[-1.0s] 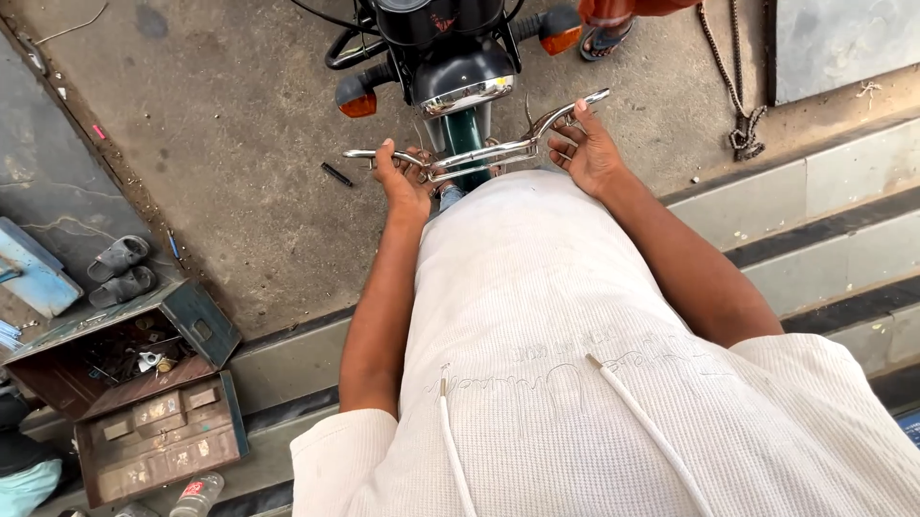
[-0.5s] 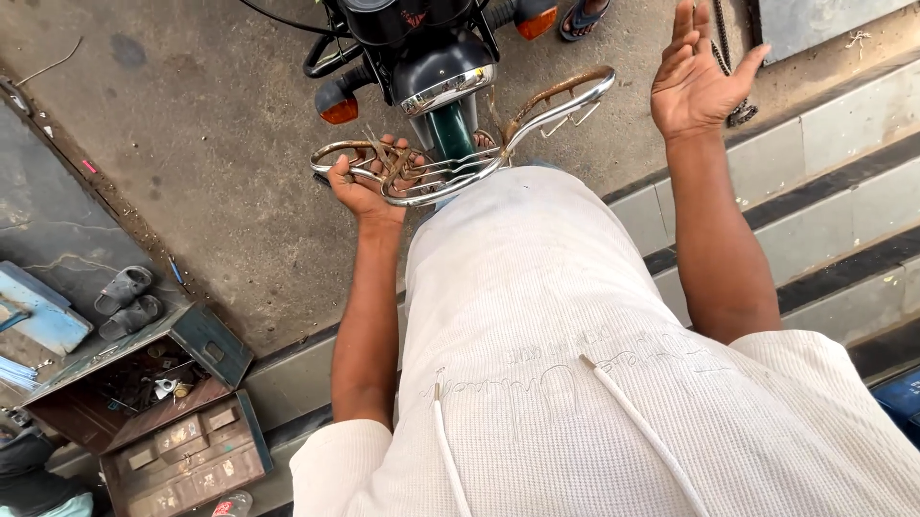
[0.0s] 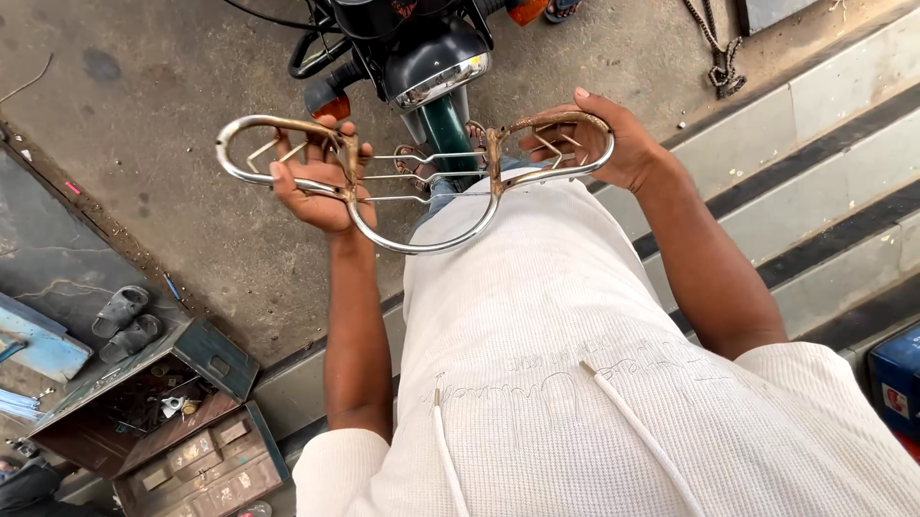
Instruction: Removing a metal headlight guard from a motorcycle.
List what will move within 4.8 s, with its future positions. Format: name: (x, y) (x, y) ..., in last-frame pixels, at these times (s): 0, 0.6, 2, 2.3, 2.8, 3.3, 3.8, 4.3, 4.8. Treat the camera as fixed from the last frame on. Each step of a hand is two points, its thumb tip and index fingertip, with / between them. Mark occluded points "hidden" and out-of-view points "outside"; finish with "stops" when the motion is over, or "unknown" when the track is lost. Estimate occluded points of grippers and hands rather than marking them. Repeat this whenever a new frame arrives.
chrome metal headlight guard: (421, 175) (393, 198) (532, 183) (555, 196) (430, 111) (423, 41) outside outside outside
left hand: (280, 167)/(285, 120) (394, 236)/(293, 109) (524, 218)/(477, 107) (533, 220)/(551, 128) (433, 123)/(463, 30) (437, 74)/outside outside outside outside
right hand: (583, 86)/(536, 118) (554, 159)/(556, 154) (628, 184)/(622, 188) (592, 181)/(583, 186) (465, 264)/(464, 270) (583, 214)/(575, 214) (600, 190)/(588, 191) (731, 197)/(716, 194) (810, 186)/(794, 180)

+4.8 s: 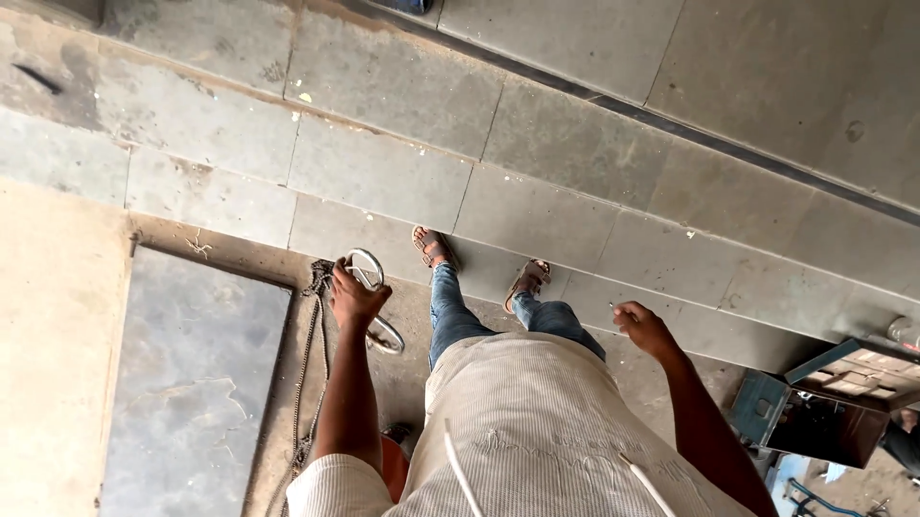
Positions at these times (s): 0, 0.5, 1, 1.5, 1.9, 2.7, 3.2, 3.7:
chrome metal headlight guard: (372, 302) (393, 251) (400, 197) (400, 138) (410, 172) (423, 134) (534, 153) (694, 238)
left hand: (389, 294)/(339, 265) (411, 248)/(391, 206) (418, 189)/(392, 152) (414, 140)/(393, 93) (428, 163)/(401, 129) (438, 128)/(415, 91) (544, 177)/(537, 134) (712, 257)/(744, 222)
right hand: (618, 308)/(618, 311) (603, 257)/(604, 262) (603, 216)/(602, 222) (598, 171)/(598, 177) (606, 155)/(608, 163) (617, 149)/(616, 154) (739, 258)/(737, 261) (620, 446)/(614, 445)

